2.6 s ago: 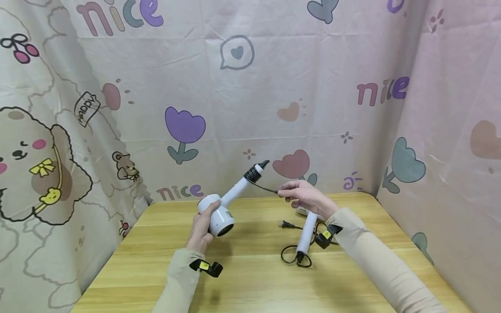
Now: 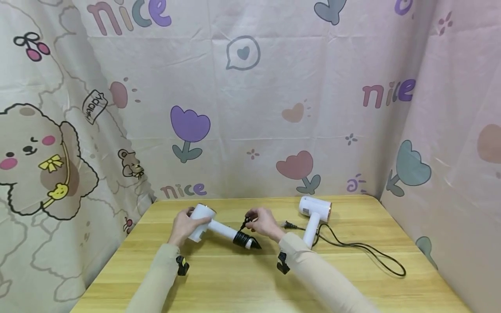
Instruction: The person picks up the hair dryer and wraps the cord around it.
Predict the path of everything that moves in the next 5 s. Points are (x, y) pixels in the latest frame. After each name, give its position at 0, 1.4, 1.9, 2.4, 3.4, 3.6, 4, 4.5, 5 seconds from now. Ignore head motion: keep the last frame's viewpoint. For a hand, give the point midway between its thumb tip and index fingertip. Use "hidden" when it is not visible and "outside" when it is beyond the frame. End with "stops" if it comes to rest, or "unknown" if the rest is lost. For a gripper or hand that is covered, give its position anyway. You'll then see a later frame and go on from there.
white hair dryer with black cord: (315, 220) (315, 220) (315, 220) (313, 223) (306, 220) (306, 220) (305, 219) (306, 204) (304, 205)
left hand: (196, 214) (200, 212) (204, 214) (216, 221) (242, 232) (243, 233) (243, 233) (251, 220) (266, 223)
right hand: (240, 223) (241, 227) (259, 228) (300, 212) (308, 220) (307, 217) (315, 216) (315, 206) (313, 207)

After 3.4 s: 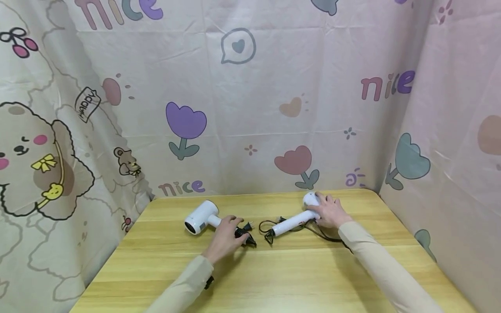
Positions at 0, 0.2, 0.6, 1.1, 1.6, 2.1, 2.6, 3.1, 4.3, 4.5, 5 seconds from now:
white hair dryer with black cord: (304, 217) (304, 216) (304, 215) (304, 200) (302, 202) (296, 204) (295, 205) (292, 204) (300, 189) (304, 188) (313, 190)
left hand: (240, 229) (241, 230) (242, 230) (249, 217) (264, 220) (261, 213) (256, 207) (253, 203) (254, 200) (258, 203) (261, 201)
right hand: (307, 215) (305, 212) (314, 211) (314, 202) (312, 203) (306, 204) (305, 204) (300, 203) (310, 184) (314, 180) (320, 178)

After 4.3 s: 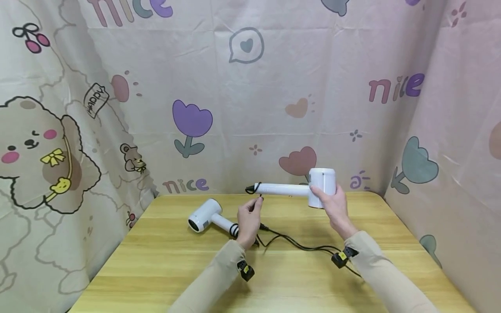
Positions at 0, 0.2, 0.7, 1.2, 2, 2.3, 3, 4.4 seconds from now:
white hair dryer with black cord: (305, 190) (309, 189) (318, 191) (319, 195) (324, 177) (322, 181) (326, 190) (323, 187)
left hand: (258, 200) (262, 203) (266, 201) (267, 192) (275, 185) (276, 186) (272, 183) (278, 198)
right hand: (315, 185) (320, 182) (326, 180) (328, 188) (338, 170) (333, 172) (336, 181) (335, 173)

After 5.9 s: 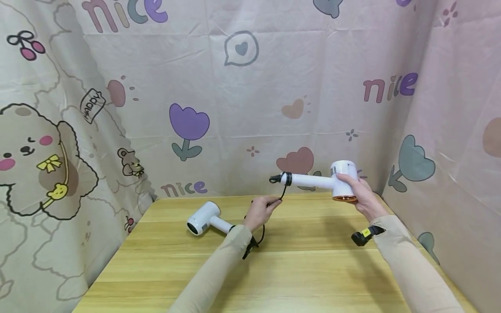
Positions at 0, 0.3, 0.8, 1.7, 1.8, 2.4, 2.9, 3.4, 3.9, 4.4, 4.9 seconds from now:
white hair dryer with black cord: (326, 183) (327, 182) (323, 189) (323, 199) (323, 200) (327, 202) (330, 197) (328, 190) (328, 189) (333, 185) (330, 197)
left hand: (278, 202) (283, 208) (278, 206) (273, 199) (273, 200) (270, 198) (275, 206) (287, 215) (290, 219) (287, 204) (280, 201)
right hand: (337, 176) (340, 173) (334, 180) (330, 186) (330, 187) (334, 189) (339, 189) (337, 185) (339, 178) (344, 172) (337, 183)

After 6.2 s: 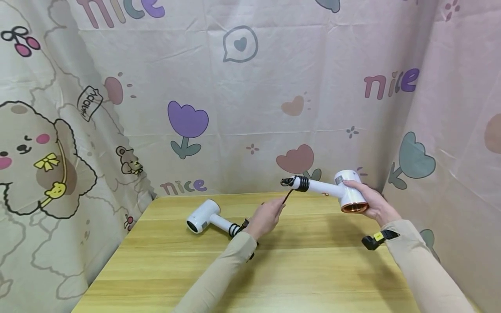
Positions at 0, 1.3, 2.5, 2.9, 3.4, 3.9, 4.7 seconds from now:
white hair dryer with black cord: (333, 190) (330, 190) (325, 205) (328, 205) (335, 200) (334, 190) (335, 192)
left hand: (282, 203) (287, 205) (275, 203) (274, 200) (279, 205) (284, 217) (287, 220)
right hand: (343, 184) (342, 179) (331, 191) (334, 192) (346, 188) (345, 185) (351, 184)

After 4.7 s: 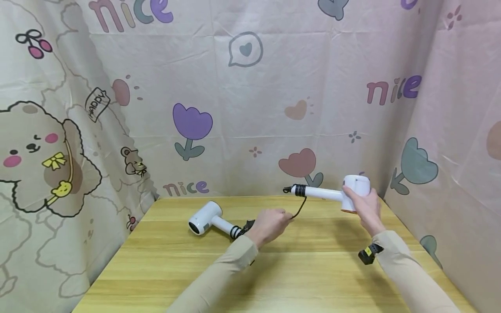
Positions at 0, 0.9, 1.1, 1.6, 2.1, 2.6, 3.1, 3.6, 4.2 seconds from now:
white hair dryer with black cord: (337, 196) (328, 208) (329, 209) (333, 210) (334, 196) (330, 196) (329, 198) (318, 203) (312, 209)
left hand: (289, 223) (277, 196) (275, 195) (271, 192) (274, 206) (287, 220) (285, 213) (275, 194) (278, 200)
right hand: (353, 188) (335, 195) (335, 196) (343, 196) (343, 192) (340, 193) (344, 189) (327, 190) (320, 197)

